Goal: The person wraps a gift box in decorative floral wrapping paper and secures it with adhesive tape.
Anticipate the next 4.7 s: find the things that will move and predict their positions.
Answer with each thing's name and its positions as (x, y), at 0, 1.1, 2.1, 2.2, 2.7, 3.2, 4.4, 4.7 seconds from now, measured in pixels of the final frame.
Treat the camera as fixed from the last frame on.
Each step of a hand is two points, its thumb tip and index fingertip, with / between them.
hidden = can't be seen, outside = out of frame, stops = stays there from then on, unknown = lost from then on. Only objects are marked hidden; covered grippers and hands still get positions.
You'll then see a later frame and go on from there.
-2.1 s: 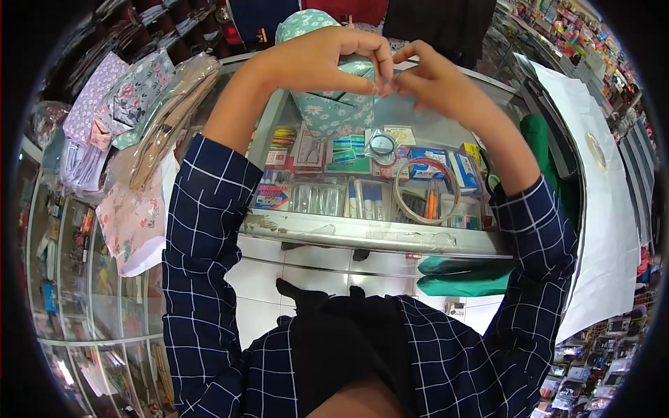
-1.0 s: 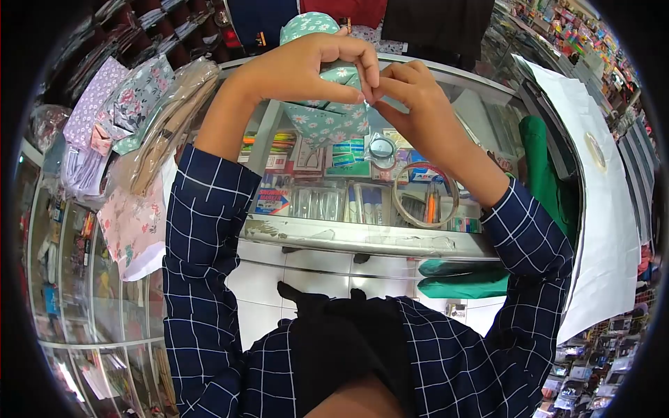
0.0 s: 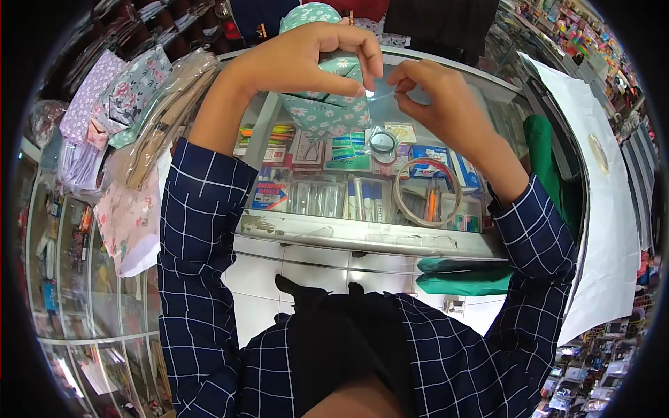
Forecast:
box in green daisy wrapping paper: (323, 61) (319, 63) (314, 60) (315, 61) (321, 70) (319, 69) (313, 69) (307, 69)
left hand: (358, 93)/(365, 80) (352, 94)/(364, 81) (369, 98)/(362, 91) (369, 97)/(360, 93) (371, 109)/(364, 101) (369, 104)/(362, 95) (379, 104)/(360, 92) (375, 98)/(357, 90)
right hand: (400, 99)/(395, 83) (394, 83)/(408, 65) (403, 90)/(410, 77) (402, 91)/(409, 77) (397, 98)/(399, 97) (398, 93)/(386, 97) (396, 94)/(388, 93) (398, 94)/(393, 95)

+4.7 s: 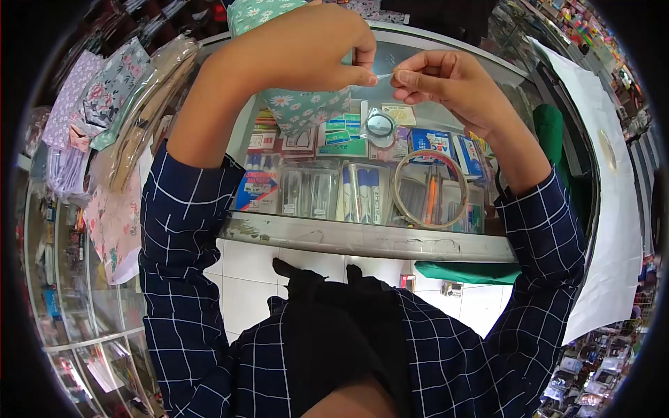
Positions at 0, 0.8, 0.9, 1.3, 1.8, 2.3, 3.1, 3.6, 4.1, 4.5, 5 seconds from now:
box in green daisy wrapping paper: (289, 50) (285, 54) (282, 55) (275, 58) (277, 62) (284, 60) (261, 47) (268, 38) (277, 39) (275, 35) (272, 31)
strip of clear tape: (384, 76) (386, 72) (382, 69) (375, 66) (368, 73) (352, 74) (289, 62) (282, 66) (276, 69) (279, 48) (279, 48)
left hand: (370, 82)/(350, 72) (379, 84)/(354, 75) (375, 81)/(350, 74) (365, 68)/(344, 69) (354, 61)/(381, 22) (344, 65)/(374, 20) (272, 80)/(288, 37) (267, 82)/(275, 56) (264, 81)/(266, 61) (253, 83)/(250, 63) (256, 85)/(236, 68)
right hand: (398, 77)/(392, 77) (408, 67)/(397, 72) (405, 62)/(393, 64) (397, 64)/(389, 65) (387, 73)/(387, 72) (365, 76)/(369, 70) (301, 60)/(305, 58) (287, 84)/(303, 67) (290, 70)/(326, 60) (302, 42)/(323, 38) (312, 87)/(295, 76)

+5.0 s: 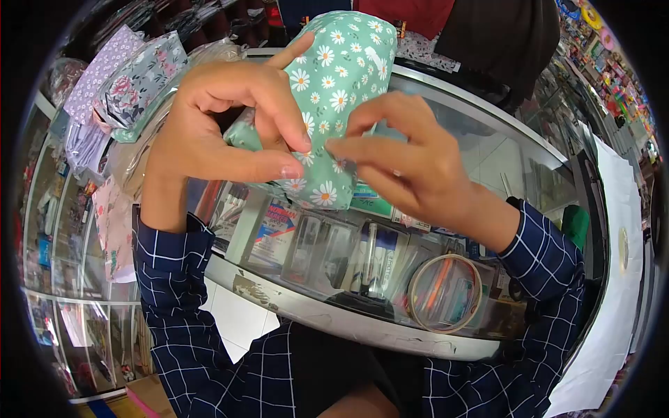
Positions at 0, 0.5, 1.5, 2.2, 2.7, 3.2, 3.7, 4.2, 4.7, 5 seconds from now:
box in green daisy wrapping paper: (326, 102) (327, 109) (335, 102) (355, 93) (356, 88) (357, 70) (355, 22) (350, 40) (356, 97) (402, 117)
left hand: (296, 168)/(275, 148) (295, 175)/(280, 157) (369, 138)/(388, 80) (353, 155)/(370, 94) (327, 174)/(355, 93) (320, 116)/(329, 83) (315, 73)/(263, 10) (301, 49)/(271, 23) (303, 67)/(304, 86) (320, 152)/(303, 142)
right hand: (357, 170)/(341, 157) (361, 161)/(338, 142) (393, 161)/(387, 96) (375, 155)/(396, 96) (389, 146)/(396, 97) (402, 95)/(396, 64) (374, 122)/(406, 18) (327, 123)/outside (331, 73)/(371, 46) (371, 141)/(319, 29)

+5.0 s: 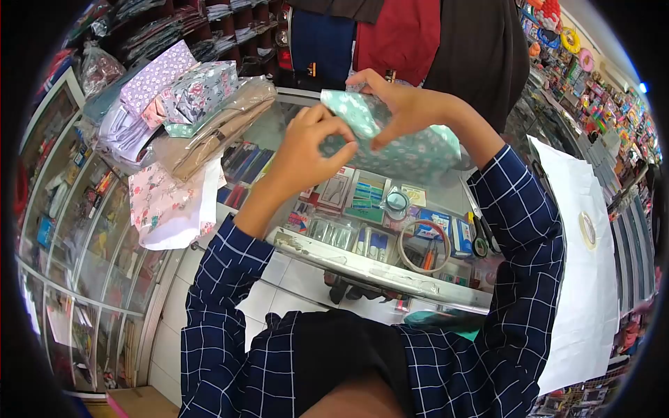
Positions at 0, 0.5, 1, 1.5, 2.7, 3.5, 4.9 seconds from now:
box in green daisy wrapping paper: (392, 134) (357, 156) (372, 151) (368, 146) (348, 147) stops
left hand: (350, 147)/(340, 143) (354, 115)/(367, 113) (364, 146)/(359, 121) (366, 151)/(364, 123) (373, 134)/(380, 124) (375, 135)/(377, 127) (378, 136)/(377, 133)
right hand: (375, 146)/(349, 83) (408, 157)/(363, 167) (394, 149)/(382, 122) (395, 145)/(380, 122) (378, 152)/(384, 132) (377, 160)/(389, 136) (406, 189)/(415, 191)

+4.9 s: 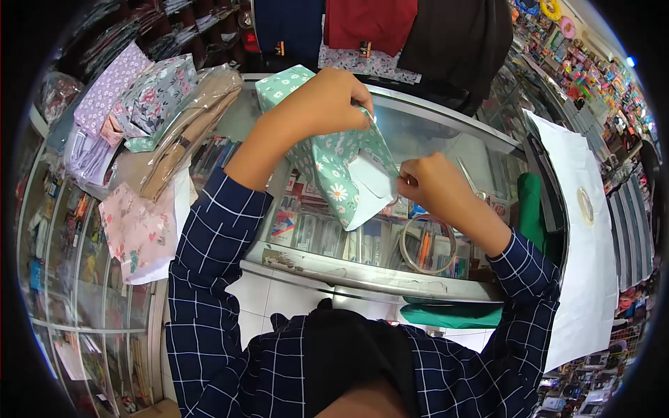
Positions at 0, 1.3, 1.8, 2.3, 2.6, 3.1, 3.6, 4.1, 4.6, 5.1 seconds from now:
box in green daisy wrapping paper: (329, 144) (317, 126) (323, 129) (320, 135) (324, 136) (322, 124) (320, 112) (300, 111) (274, 102) (296, 75)
left hand: (363, 124)/(363, 120) (294, 109)/(289, 114) (293, 134)/(277, 147) (274, 190)/(260, 203) (297, 129)/(282, 132) (293, 119)/(281, 122) (292, 150)/(272, 113) (291, 135)/(292, 68) (245, 133)/(257, 82) (271, 109)/(237, 63)
right hand: (400, 180)/(409, 181) (308, 104)/(295, 89) (303, 109)/(299, 92) (306, 110)/(300, 96) (307, 105)/(300, 97) (314, 102)/(301, 83) (334, 105)/(343, 62) (348, 161)/(349, 77) (332, 161)/(333, 77) (321, 87)/(323, 71)

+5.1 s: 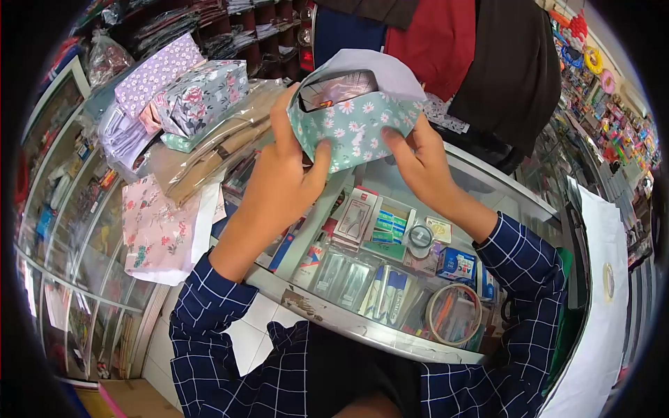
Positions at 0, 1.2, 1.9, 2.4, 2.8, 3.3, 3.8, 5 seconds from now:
box in green daisy wrapping paper: (355, 113) (357, 153) (355, 157) (362, 157) (376, 117) (366, 138) stops
left hand: (323, 145)/(294, 85) (341, 170)/(348, 148) (289, 186)/(302, 169) (312, 191)/(286, 132) (332, 129)/(329, 81) (315, 175)/(330, 169) (345, 151)/(354, 127) (340, 153)/(338, 143)
right hand: (380, 132)/(384, 113) (366, 165)/(355, 148) (371, 175)/(353, 155) (404, 141)/(402, 128) (421, 126)/(415, 77) (418, 174)/(392, 156) (391, 176)/(387, 149) (354, 149)/(340, 114)

